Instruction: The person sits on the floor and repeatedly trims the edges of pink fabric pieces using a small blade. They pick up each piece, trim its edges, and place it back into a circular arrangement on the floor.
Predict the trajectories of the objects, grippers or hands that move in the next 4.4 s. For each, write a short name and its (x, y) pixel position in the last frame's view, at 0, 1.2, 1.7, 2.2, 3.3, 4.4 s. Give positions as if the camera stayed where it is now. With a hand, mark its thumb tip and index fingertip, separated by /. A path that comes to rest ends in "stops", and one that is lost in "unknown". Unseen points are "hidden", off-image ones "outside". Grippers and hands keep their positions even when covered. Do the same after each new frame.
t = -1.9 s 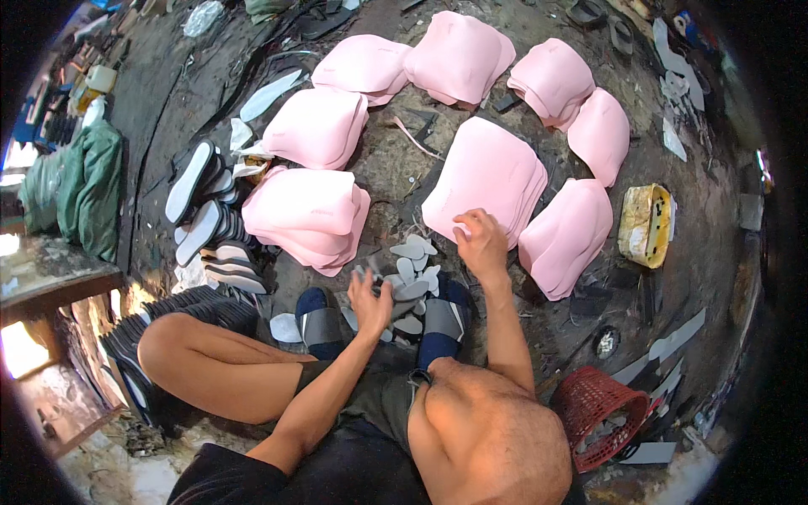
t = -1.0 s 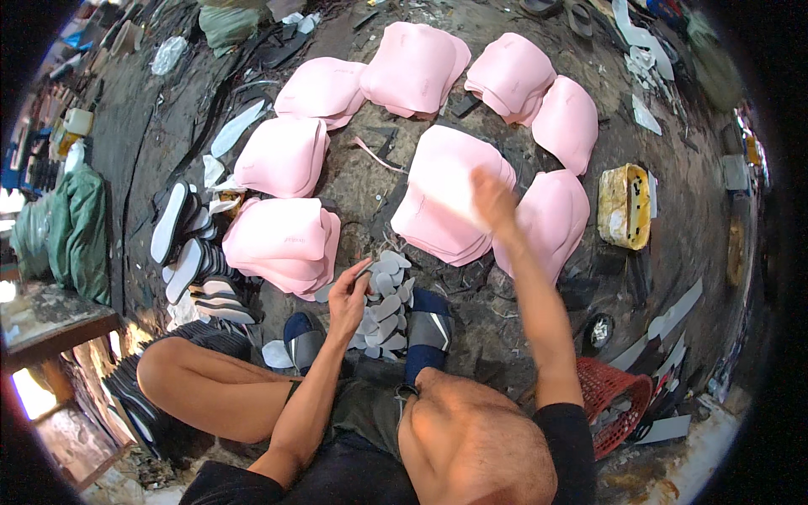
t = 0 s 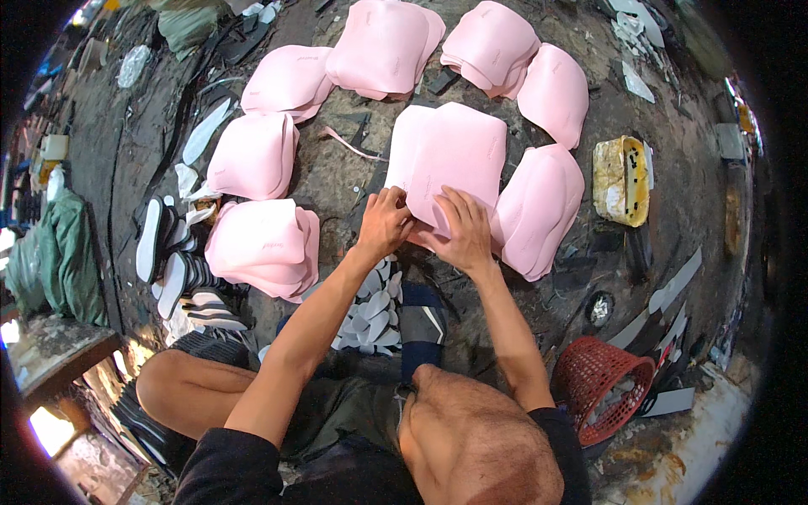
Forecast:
small gray teardrop piece: hidden hidden (366, 275) (360, 284) hidden (424, 202)
left hand: (413, 219)/(415, 210) (425, 231)/(421, 211) (376, 279)/(362, 263) (368, 291)/(360, 276) (416, 228)/(417, 218) (423, 228)/(426, 213)
right hand: (442, 214)/(441, 200) (460, 151)/(466, 138) (514, 181)/(524, 167) (415, 261)/(412, 260) (454, 216)/(448, 202) (441, 198)/(441, 190)

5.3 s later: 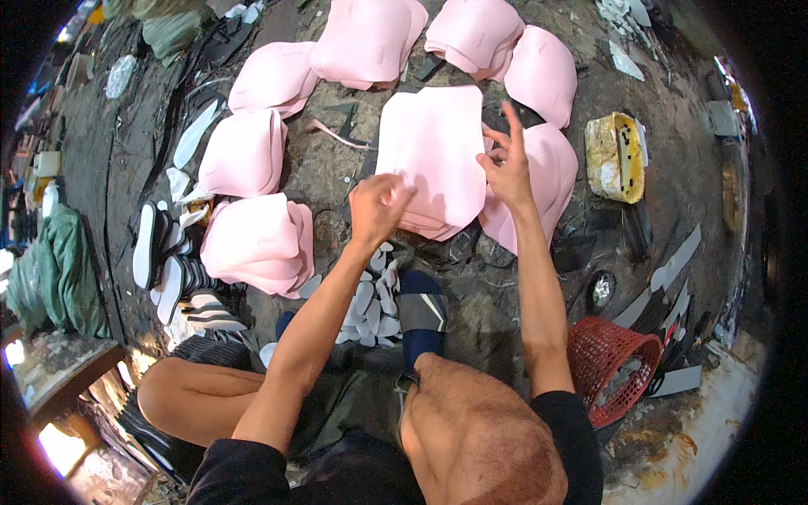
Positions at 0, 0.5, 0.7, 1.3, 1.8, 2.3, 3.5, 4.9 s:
pink fabric sheet: (438, 154) (474, 168) (483, 169) (475, 201) (473, 225) (399, 163) (270, 75) (270, 75)
pink fabric sheet: hidden hidden hidden hidden hidden (426, 146) (426, 146) (413, 155)
left hand: (409, 197)/(398, 175) (433, 211)/(424, 172) (436, 216)/(430, 179) (436, 259)/(418, 162) (427, 280)/(410, 179) (394, 177)/(368, 117) (301, 140)/(290, 128) (348, 248)/(341, 242)
right hand: (478, 158)/(502, 109) (534, 199)/(572, 154) (543, 210)/(584, 167) (555, 193)/(588, 139) (557, 207)/(589, 144) (517, 191)/(545, 154) (422, 221)/(425, 215) (404, 213)/(405, 196)

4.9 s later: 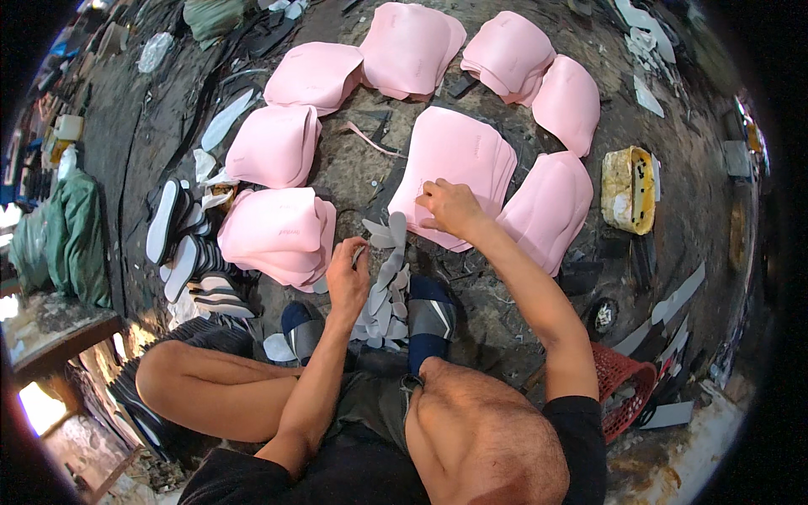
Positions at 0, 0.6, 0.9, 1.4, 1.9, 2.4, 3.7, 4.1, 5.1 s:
pink fabric sheet: (448, 167) (440, 160) (464, 144) (589, 130) (480, 170) (479, 167) (483, 125) (462, 165) (479, 172)
small gray teardrop piece: (359, 254) (380, 213) (355, 207) (445, 200) hidden hidden hidden hidden hidden
small gray teardrop piece: hidden hidden hidden hidden hidden hidden (382, 231) (422, 244) (443, 204)
left hand: (369, 249)/(363, 242) (390, 217)/(385, 205) (365, 214)/(361, 205) (441, 209)/(433, 201) (431, 224)/(434, 215) (435, 223)/(438, 211) (393, 236)/(382, 224) (412, 274)/(412, 265) (429, 224)/(433, 213)
right hand: (425, 222)/(428, 207) (454, 185)/(453, 173) (497, 137)/(501, 129) (622, 136)/(621, 130) (457, 220)/(456, 204) (457, 216)/(456, 205) (535, 184)/(543, 175) (421, 246)/(420, 231) (453, 220)/(458, 202)

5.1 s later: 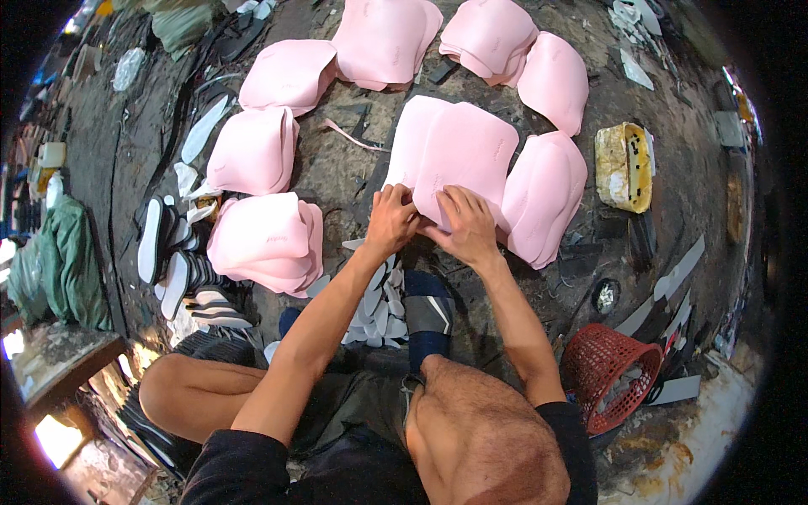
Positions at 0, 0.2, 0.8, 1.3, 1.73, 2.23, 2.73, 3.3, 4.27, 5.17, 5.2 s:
pink fabric sheet: (466, 159) (471, 149) (465, 162) (462, 167) (477, 176) (480, 191) (432, 157) (276, 73) (285, 74) stops
pink fabric sheet: (408, 141) (408, 141) (408, 141) (408, 141) (408, 141) (408, 141) (408, 141) (408, 141) (436, 166) (472, 106) (478, 107)
small gray teardrop piece: hidden hidden hidden hidden hidden hidden hidden hidden (362, 258) (430, 183) (432, 184)
left hand: (419, 217)/(421, 205) (422, 213)/(428, 197) (426, 226)/(426, 213) (428, 234)/(429, 213) (431, 194)/(429, 177) (407, 211)/(422, 186) (385, 150)/(389, 129) (270, 99)/(268, 98) (369, 266)/(360, 266) (428, 198)/(425, 187) (429, 200)/(427, 189)
right hand: (443, 212)/(446, 192) (462, 188)/(464, 176) (441, 216)/(443, 208) (490, 151)/(516, 128) (528, 161)/(537, 132) (542, 214)/(541, 147) (525, 184)/(525, 155) (457, 204)/(458, 188) (387, 218)/(394, 212) (513, 122)/(515, 108) (526, 115)/(527, 107)

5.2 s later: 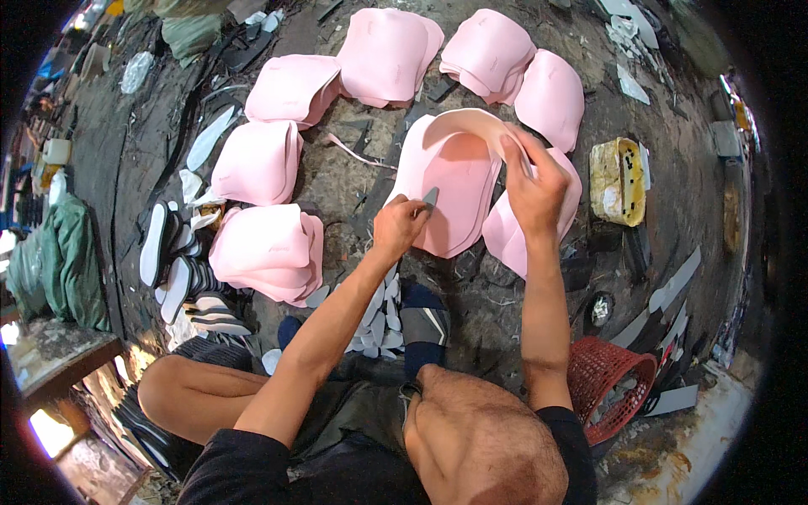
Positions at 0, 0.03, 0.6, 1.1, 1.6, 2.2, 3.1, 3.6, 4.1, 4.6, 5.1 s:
pink fabric sheet: (470, 126) (476, 127) (457, 168) (455, 168) (453, 167) (451, 168) (449, 172) (447, 167) (486, 107) (458, 167) (462, 166)
small gray teardrop piece: hidden hidden hidden hidden hidden hidden (374, 253) (373, 253) (423, 201) (426, 206) (428, 211)
left hand: (427, 213)/(425, 203) (428, 215)/(426, 205) (423, 224)/(425, 211) (417, 228)/(421, 212) (425, 244)/(428, 226) (429, 246)/(427, 223) (381, 272)/(377, 257) (374, 260)/(371, 245) (423, 214)/(418, 197) (414, 233)/(418, 221) (430, 237)/(430, 227)
right hand: (509, 141)/(511, 127) (522, 134)/(524, 126) (449, 226)/(444, 212) (444, 219)/(444, 209) (442, 221)/(443, 217) (444, 211)/(448, 200) (464, 188)/(464, 177) (415, 260)/(414, 256) (515, 139)/(508, 124) (450, 217)/(446, 203) (447, 204)/(447, 197)

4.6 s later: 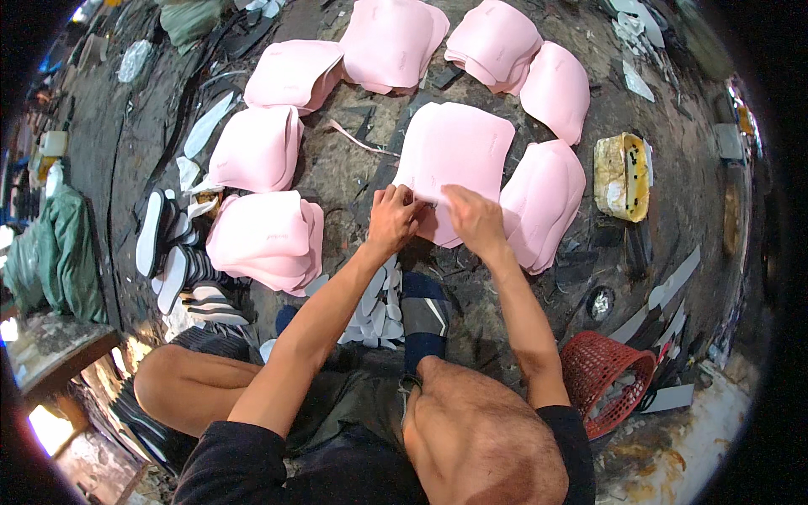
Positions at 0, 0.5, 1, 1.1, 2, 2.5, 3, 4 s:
pink fabric sheet: (461, 154) (465, 154) (461, 160) (460, 165) (493, 167) (277, 9) (310, 72) (292, 69)
pink fabric sheet: (444, 166) (444, 166) (444, 166) (444, 166) (444, 166) (444, 166) (444, 166) (467, 145)
left hand: (415, 221)/(419, 208) (431, 225)/(431, 214) (432, 232)/(430, 203) (434, 235)/(432, 204) (443, 204)/(446, 185) (268, 19)/(267, 15) (316, 87)/(326, 99) (371, 235)/(368, 237)
right hand: (452, 205)/(448, 190) (449, 192)/(449, 184) (458, 183)/(461, 166) (494, 140)/(515, 128) (552, 114)/(564, 96) (509, 178)/(508, 167) (457, 225)/(458, 209) (482, 179)/(475, 170)

